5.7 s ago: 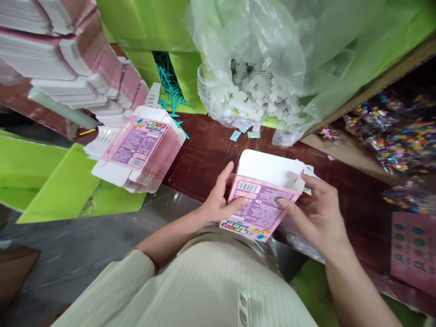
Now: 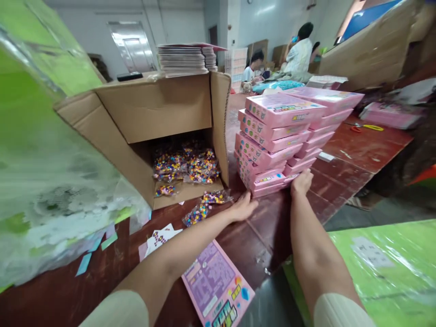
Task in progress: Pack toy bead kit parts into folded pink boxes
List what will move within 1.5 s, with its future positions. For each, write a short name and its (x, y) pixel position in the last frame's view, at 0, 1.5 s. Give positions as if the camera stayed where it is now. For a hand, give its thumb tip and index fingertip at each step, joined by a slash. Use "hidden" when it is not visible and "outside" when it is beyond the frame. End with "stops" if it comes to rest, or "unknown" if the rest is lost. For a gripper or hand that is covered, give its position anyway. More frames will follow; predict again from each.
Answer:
stack of packed pink boxes: (286, 141) (261, 129)
left hand: (262, 198)/(257, 189) (257, 214)/(252, 191)

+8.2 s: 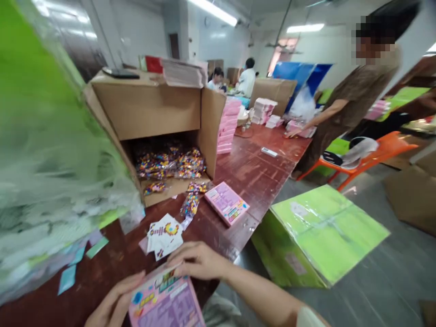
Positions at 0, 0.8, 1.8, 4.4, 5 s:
pink bead kit box: (166, 302) (171, 318) outside outside outside
white pattern card: hidden (159, 237) (71, 293) hidden hidden
bag of colorful beads: (189, 206) (189, 206) hidden (169, 207) (61, 254)
right hand: (172, 276)/(166, 265) (168, 265)/(171, 261) (80, 280)/(88, 276) (158, 214)/(165, 207) (63, 257)/(60, 241)

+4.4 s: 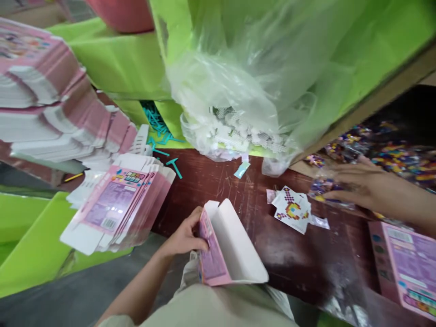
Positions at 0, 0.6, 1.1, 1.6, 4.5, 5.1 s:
pink bead kit box: (221, 247) (218, 220) (256, 234) (273, 239) (303, 252) (274, 265)
bag of colorful beads: (328, 189) (225, 150) (257, 170) (354, 232) hidden hidden
white plastic pegboard: hidden hidden (264, 198) (328, 219) (357, 269) (290, 228)
left hand: (209, 257)/(214, 216) (204, 218)/(204, 205) (245, 235)/(242, 210) (270, 246)/(262, 220) (286, 286)/(273, 232) (269, 257)/(261, 216)
right hand: (322, 188)/(327, 185) (229, 153)/(231, 142) (278, 208)/(266, 197) (326, 238)/(332, 215) (407, 297)/(399, 277) (315, 265)/(322, 236)

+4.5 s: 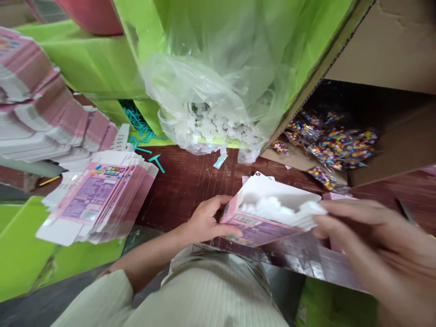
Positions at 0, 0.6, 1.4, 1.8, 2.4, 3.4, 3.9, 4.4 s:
pink bead kit box: (266, 220) (250, 236) (247, 260) (252, 261) (249, 264) (379, 227) (354, 216) (354, 216)
pink bead kit box: (85, 195) (85, 195) (85, 195) (85, 195) (85, 195) hidden hidden (210, 218)
white plastic pegboard: (283, 210) (254, 200) hidden hidden hidden hidden hidden hidden
left hand: (243, 239)/(238, 203) (237, 227)/(232, 195) (240, 229)/(241, 227) (243, 223)/(241, 226) (247, 229)/(243, 225) unknown
right hand: (309, 220)/(303, 207) (271, 225)/(277, 203) (264, 245)/(260, 241) (270, 242)/(272, 225) (271, 243)/(266, 239) (389, 186)/(378, 185) unknown

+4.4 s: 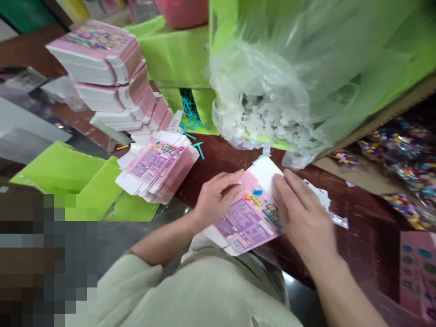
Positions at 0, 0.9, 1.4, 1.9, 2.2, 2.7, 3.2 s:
pink bead kit box: (247, 211) (261, 231) (266, 239) (263, 241) (218, 218) (228, 208) (229, 199)
teal T-shaped tool: (198, 148) (198, 148) (198, 148) (198, 148) (198, 148) (252, 156) (333, 172)
left hand: (235, 184)/(240, 170) (263, 210)/(265, 192) (268, 193)/(264, 194) (249, 198)/(245, 197) (191, 194)/(190, 195) (220, 199)/(225, 187) (234, 196)/(240, 175)
right hand: (280, 199)/(276, 182) (288, 218)/(288, 205) (293, 206)/(291, 207) (279, 197)/(271, 197) (203, 157)/(203, 152) (256, 163)/(251, 157) (325, 175)/(320, 176)

